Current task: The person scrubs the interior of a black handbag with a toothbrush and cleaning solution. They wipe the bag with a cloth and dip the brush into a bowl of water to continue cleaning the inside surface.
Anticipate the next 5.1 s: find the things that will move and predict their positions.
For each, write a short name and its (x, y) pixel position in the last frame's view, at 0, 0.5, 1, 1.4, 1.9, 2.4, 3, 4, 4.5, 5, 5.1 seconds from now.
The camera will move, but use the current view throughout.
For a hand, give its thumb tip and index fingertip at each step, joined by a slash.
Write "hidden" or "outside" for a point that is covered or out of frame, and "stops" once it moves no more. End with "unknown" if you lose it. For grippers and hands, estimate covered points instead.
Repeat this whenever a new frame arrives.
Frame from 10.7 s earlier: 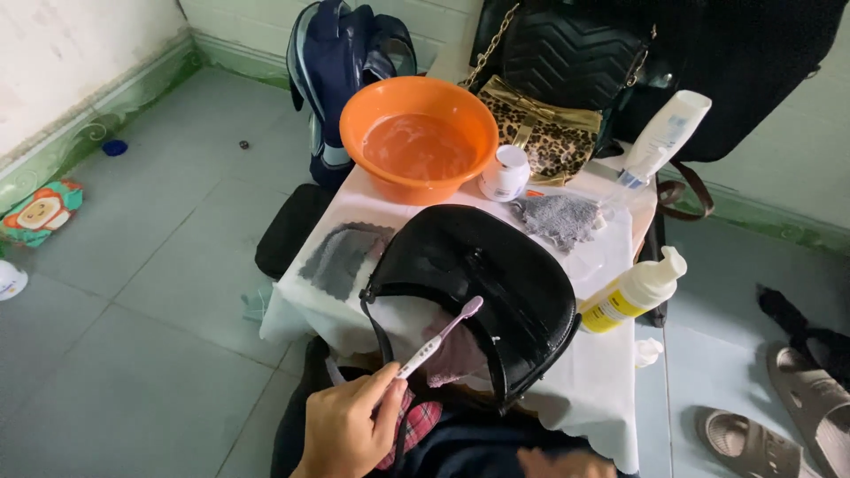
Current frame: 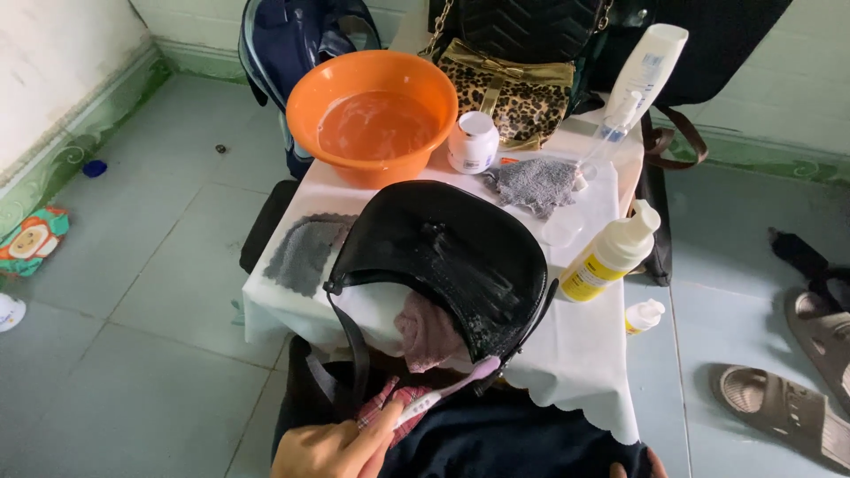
pink and white toothbrush: (442, 393) (476, 356) (497, 319) (483, 366) (490, 374) (495, 358) (502, 349) (518, 327) (520, 306) (515, 284) (543, 322)
left hand: (373, 423)/(399, 396) (435, 392)/(442, 361) (457, 373)/(460, 340) (444, 420)/(448, 384) (439, 429)/(471, 388) (449, 421)/(468, 380) (452, 416)/(473, 370) (478, 405)/(495, 351) (471, 377)/(493, 320) (454, 340)/(492, 298) (457, 350)/(507, 311)

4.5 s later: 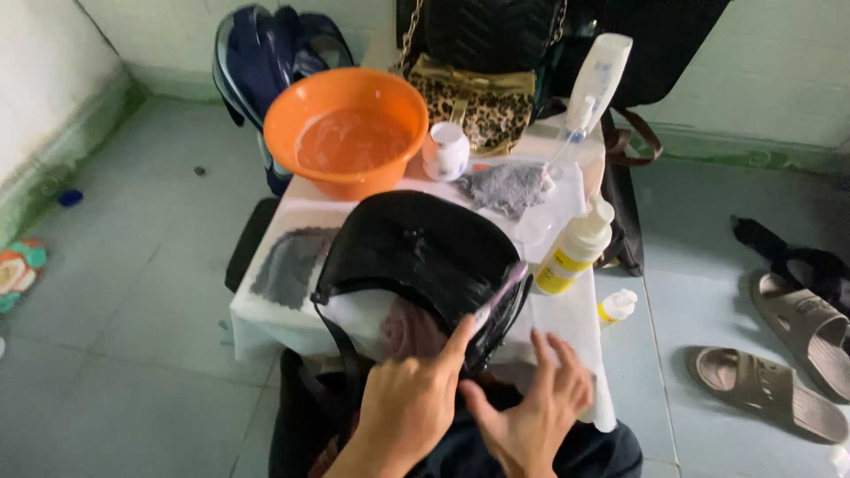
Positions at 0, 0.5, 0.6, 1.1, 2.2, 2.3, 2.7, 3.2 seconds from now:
pink and white toothbrush: (491, 301) (485, 282) (512, 315) (466, 238) (470, 247) (440, 223) (475, 259) (438, 231)
left hand: (450, 371)/(467, 317) (432, 338)/(464, 296) (436, 347)/(479, 307) (422, 260)/(453, 240) (440, 270)/(450, 249) (431, 258)/(435, 240) (435, 303)/(450, 263) (423, 281)/(429, 250)
right hand: (468, 380)/(536, 334) (488, 369)/(528, 302) (494, 363)/(523, 301) (495, 352)/(528, 294) (483, 344)/(524, 292) stops

